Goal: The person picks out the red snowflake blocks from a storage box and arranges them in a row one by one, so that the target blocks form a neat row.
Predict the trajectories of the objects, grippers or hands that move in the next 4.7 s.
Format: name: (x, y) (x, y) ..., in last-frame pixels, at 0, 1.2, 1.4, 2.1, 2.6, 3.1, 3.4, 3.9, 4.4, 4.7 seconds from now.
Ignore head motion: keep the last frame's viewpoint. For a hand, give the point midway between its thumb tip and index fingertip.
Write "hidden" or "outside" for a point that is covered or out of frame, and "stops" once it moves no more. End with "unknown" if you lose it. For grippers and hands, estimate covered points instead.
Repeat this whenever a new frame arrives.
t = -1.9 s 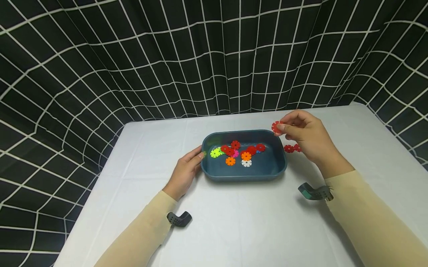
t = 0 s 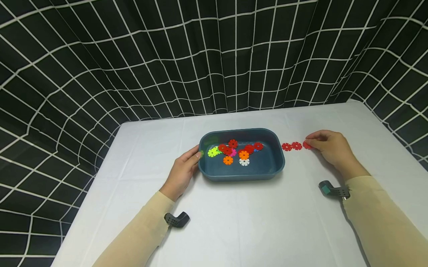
right hand: (311, 139) (315, 137) (316, 137) (316, 136) (315, 127) (307, 117) (301, 116) (281, 123) (260, 122) (249, 119)

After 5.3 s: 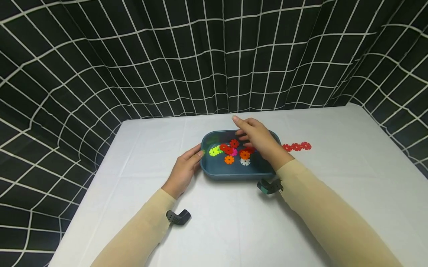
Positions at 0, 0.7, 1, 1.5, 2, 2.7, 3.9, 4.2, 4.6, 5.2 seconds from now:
red snowflake block: (234, 144) (234, 144) (233, 146) (231, 148) (229, 146) (223, 144) (237, 137) (247, 134) (262, 131) (293, 128)
right hand: (239, 122) (240, 132) (239, 134) (231, 147) (233, 144) (228, 140) (242, 134) (252, 130) (266, 126) (297, 124)

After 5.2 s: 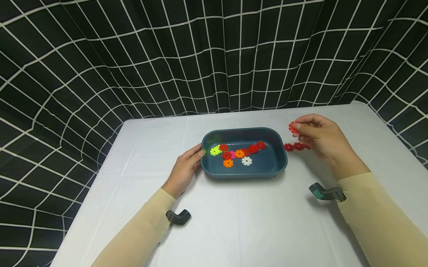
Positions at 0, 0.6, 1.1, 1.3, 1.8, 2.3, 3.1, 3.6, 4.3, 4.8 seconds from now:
red snowflake block: (294, 128) (320, 131) (321, 142) (320, 142) stops
right hand: (298, 123) (323, 127) (326, 136) (327, 137) (325, 139) (328, 136) (332, 125) (334, 115) (308, 110) (271, 117)

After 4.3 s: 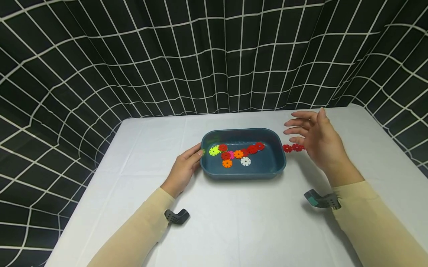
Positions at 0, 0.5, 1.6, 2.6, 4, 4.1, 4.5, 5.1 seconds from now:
red snowflake block: (225, 156) (225, 156) (225, 156) (226, 155) (227, 149) (227, 149) (224, 150) (227, 142)
right hand: (307, 111) (271, 117) (224, 127) (226, 153) (229, 149) (229, 149) (226, 149) (230, 141)

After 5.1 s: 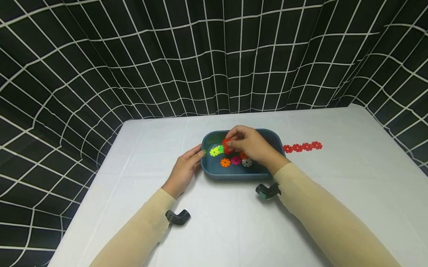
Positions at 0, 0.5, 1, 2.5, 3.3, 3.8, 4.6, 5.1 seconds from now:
red snowflake block: (227, 143) (244, 139) (275, 131) (329, 133) (328, 142) stops
right hand: (230, 142) (247, 135) (279, 127) (332, 128) (334, 137) (335, 138) (337, 136) (339, 132)

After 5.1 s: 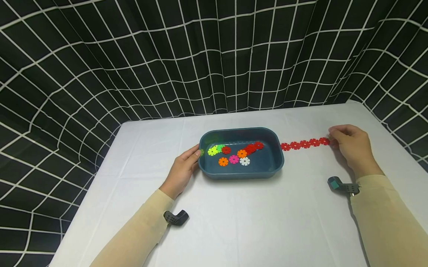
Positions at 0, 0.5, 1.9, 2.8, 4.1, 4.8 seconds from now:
right hand: (337, 129) (332, 123) (291, 118) (244, 122) (223, 131) (223, 142)

